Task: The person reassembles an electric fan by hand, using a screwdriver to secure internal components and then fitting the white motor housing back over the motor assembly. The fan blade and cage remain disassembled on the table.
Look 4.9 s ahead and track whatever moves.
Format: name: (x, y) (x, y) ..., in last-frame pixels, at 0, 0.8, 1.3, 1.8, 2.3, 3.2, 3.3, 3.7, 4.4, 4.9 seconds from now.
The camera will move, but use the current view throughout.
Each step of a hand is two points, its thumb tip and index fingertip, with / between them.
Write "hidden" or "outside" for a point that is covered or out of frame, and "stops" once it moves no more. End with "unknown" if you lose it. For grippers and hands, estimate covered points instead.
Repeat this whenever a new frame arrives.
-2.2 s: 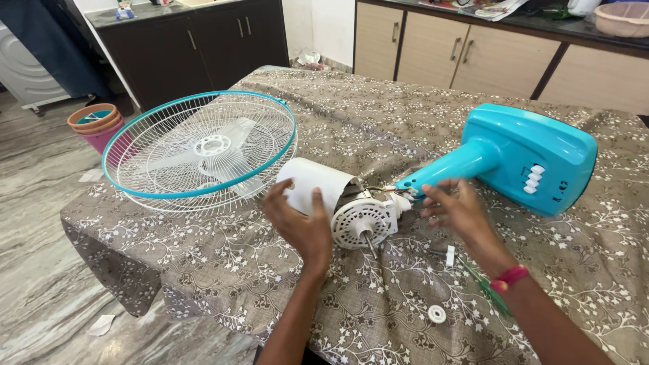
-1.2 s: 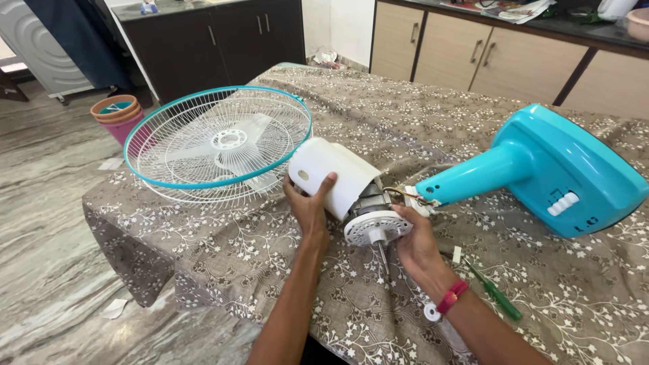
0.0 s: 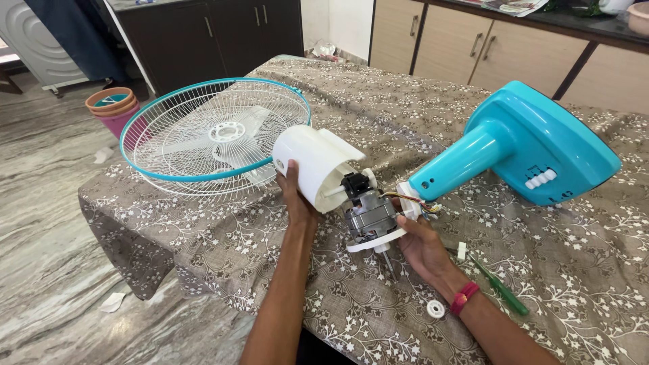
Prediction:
turquoise fan body with motor: (461, 162) (462, 161) (470, 169) (475, 167) (474, 165) (470, 166) (468, 164) (465, 164) (461, 161) (458, 162)
white plastic motor housing: (315, 165) (321, 165) (328, 168) (336, 165) stops
left hand: (294, 166)/(281, 167) (303, 158)/(274, 161) (317, 164)/(288, 166) (330, 236)/(336, 231) (339, 211)/(344, 205) (351, 197)/(352, 193) (349, 196)/(351, 193) (350, 198)/(353, 196) (351, 200)/(351, 200) (353, 201)/(354, 195)
right hand: (400, 217)/(391, 201) (406, 214)/(395, 201) (430, 204)/(416, 202) (433, 207)/(416, 201) (433, 208)/(418, 202) (433, 210)/(416, 203) stops

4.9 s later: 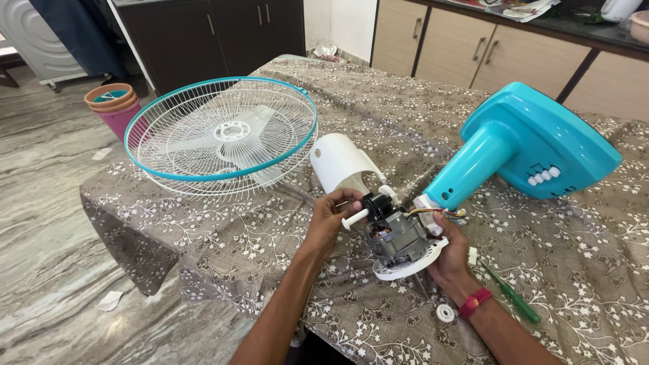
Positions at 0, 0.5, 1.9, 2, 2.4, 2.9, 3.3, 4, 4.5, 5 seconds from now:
turquoise fan body with motor: (469, 168) (458, 158) (486, 179) stops
green screwdriver: (509, 293) (509, 293) (509, 293) (509, 293) (532, 310) (519, 307) (531, 352) (491, 311) (472, 299) (472, 299)
white oscillation knob shaft: (355, 218) (366, 211) (484, 269) stops
left hand: (361, 206)/(362, 199) (367, 204)/(372, 192) (447, 252)/(451, 232) (446, 252)/(451, 232) (437, 253)/(463, 223) (438, 250)/(471, 228) (439, 250)/(470, 227) (448, 257)/(461, 216) (453, 255)/(461, 230) (451, 254)/(464, 231)
right hand: (438, 215)/(419, 209) (447, 197)/(428, 194) (560, 212)/(574, 223) (583, 237)/(596, 259) (520, 318)/(535, 301) (520, 320)/(534, 316) outside (489, 323)/(512, 328) (465, 284)/(464, 300) (463, 273)/(455, 274)

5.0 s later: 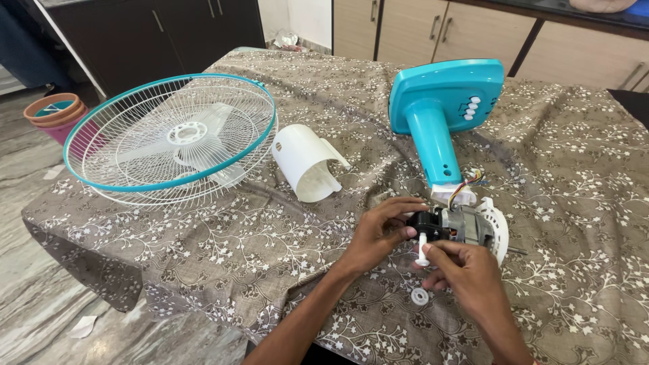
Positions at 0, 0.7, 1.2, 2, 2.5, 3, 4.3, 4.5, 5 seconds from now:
turquoise fan body with motor: (439, 159) (439, 159) (441, 160) (434, 161) (436, 162) (436, 161) (465, 148) (466, 147) (471, 141)
white oscillation knob shaft: (422, 249) (422, 249) (422, 249) (422, 249) (422, 249) (422, 249) (459, 234) (464, 234) (501, 225)
left hand: (415, 233)/(426, 209) (415, 233)/(425, 211) (413, 237)/(408, 209) (402, 241)/(400, 227) (401, 241)/(397, 229) (402, 239)/(399, 230) (436, 222)/(429, 212) (436, 226)/(440, 199) (463, 207)/(469, 179)
right hand: (429, 250)/(423, 252) (446, 263)/(450, 252) (436, 236)/(444, 231) (423, 266)/(423, 255) (420, 276)/(424, 260) (422, 258)/(423, 213) (460, 226)/(475, 194) (464, 225)/(479, 195) (483, 209)/(509, 190)

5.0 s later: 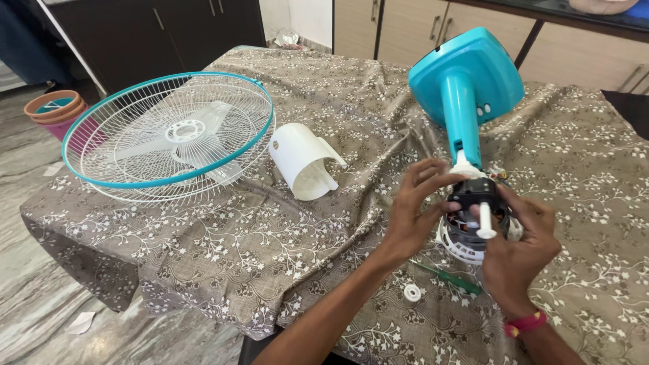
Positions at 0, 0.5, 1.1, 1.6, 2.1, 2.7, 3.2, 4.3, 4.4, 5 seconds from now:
turquoise fan body with motor: (463, 140) (468, 126) (456, 129) (441, 135) (442, 134) (451, 136) (449, 137) (445, 137) stops
green screwdriver: (447, 278) (447, 278) (447, 278) (438, 277) (532, 274) (500, 238) (485, 234) (463, 227) stops
white oscillation knob shaft: (486, 221) (483, 195) (453, 205) (421, 195) (444, 204) (485, 208) (482, 209) (476, 210) (475, 210) (469, 202)
left hand: (456, 206)/(461, 178) (465, 168)/(477, 142) (437, 177)/(451, 154) (414, 176)/(427, 152) (431, 180)/(437, 157) (460, 195)/(465, 165) (462, 191)/(465, 163) (455, 190)/(458, 165) stops
right hand: (475, 208)/(501, 189) (476, 186)/(486, 176) (448, 196)/(462, 177) (428, 279)/(441, 264) (512, 266)/(523, 258) (481, 232)/(490, 227) (468, 229)/(484, 230) (446, 230)/(456, 224) (443, 235)/(446, 226) (453, 221)/(459, 218)

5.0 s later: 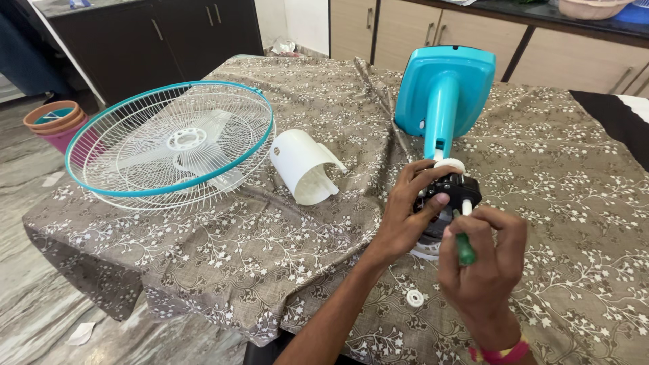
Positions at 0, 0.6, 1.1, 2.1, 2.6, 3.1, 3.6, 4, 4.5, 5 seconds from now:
turquoise fan body with motor: (438, 142) (438, 143) (442, 142) (433, 142) (433, 144) (433, 147) (436, 150) (440, 149) (444, 148) (460, 145)
green screwdriver: (461, 238) (516, 176) (493, 212) (449, 219) (447, 215) (441, 215) (449, 216) (454, 227) (495, 247) (554, 229)
white oscillation knob shaft: (467, 208) (471, 221) (468, 220) (458, 205) (454, 202) (456, 206) (463, 209) (467, 216) (468, 223) (492, 243)
left hand: (449, 195)/(451, 168) (445, 199)/(452, 179) (443, 197)/(452, 177) (432, 195)/(439, 175) (427, 193)/(433, 172) (429, 196)/(435, 174) (435, 198)/(443, 178) (438, 199)/(450, 179) (444, 200)/(451, 179) (473, 217)/(495, 200)
right hand: (451, 227)/(457, 223) (506, 174)/(557, 136) (482, 212)/(512, 201) (440, 230)/(442, 231) (438, 239)/(434, 234) (439, 232)/(444, 232) (454, 231)/(457, 242) (447, 230)/(453, 242) (482, 245)/(503, 248) (563, 229)/(561, 225)

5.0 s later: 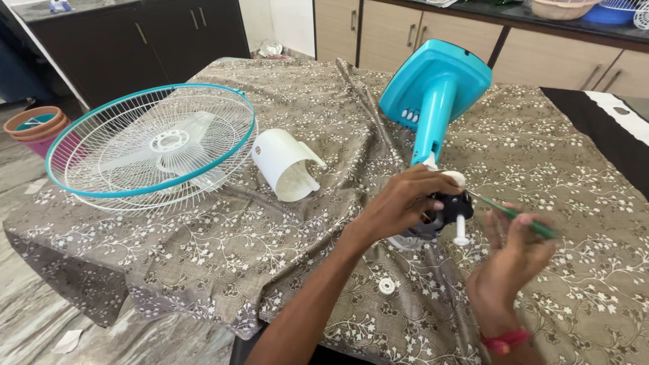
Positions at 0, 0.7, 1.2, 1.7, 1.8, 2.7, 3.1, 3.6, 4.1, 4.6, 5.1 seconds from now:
turquoise fan body with motor: (429, 139) (417, 137) (413, 138) (413, 145) (424, 154) (449, 169) stops
green screwdriver: (515, 215) (429, 215) (430, 209) (475, 204) (469, 212) (489, 217) (451, 256) (448, 260) (450, 263) (451, 249) (390, 216)
white oscillation knob shaft: (460, 230) (405, 232) (402, 237) (401, 246) (409, 253) hidden hidden hidden hidden (373, 274) (347, 239)
left hand: (443, 206)/(462, 190) (392, 207)/(414, 195) (393, 213)/(411, 201) (406, 230)/(400, 212) (410, 229)/(409, 223) (422, 269)/(420, 237) (421, 264)/(417, 238) (414, 271)/(396, 270) (395, 279)/(398, 271) (391, 267)/(388, 262) (338, 216)/(341, 222)
right hand: (525, 215)/(524, 211) (436, 218)/(425, 216) (443, 207)/(428, 210) (487, 196)/(490, 196) (482, 201)/(483, 199) (475, 214)/(467, 212) (428, 262)/(429, 244) (423, 263)/(429, 251) (420, 260)/(427, 254) (411, 257)/(411, 242) (360, 226)/(359, 214)

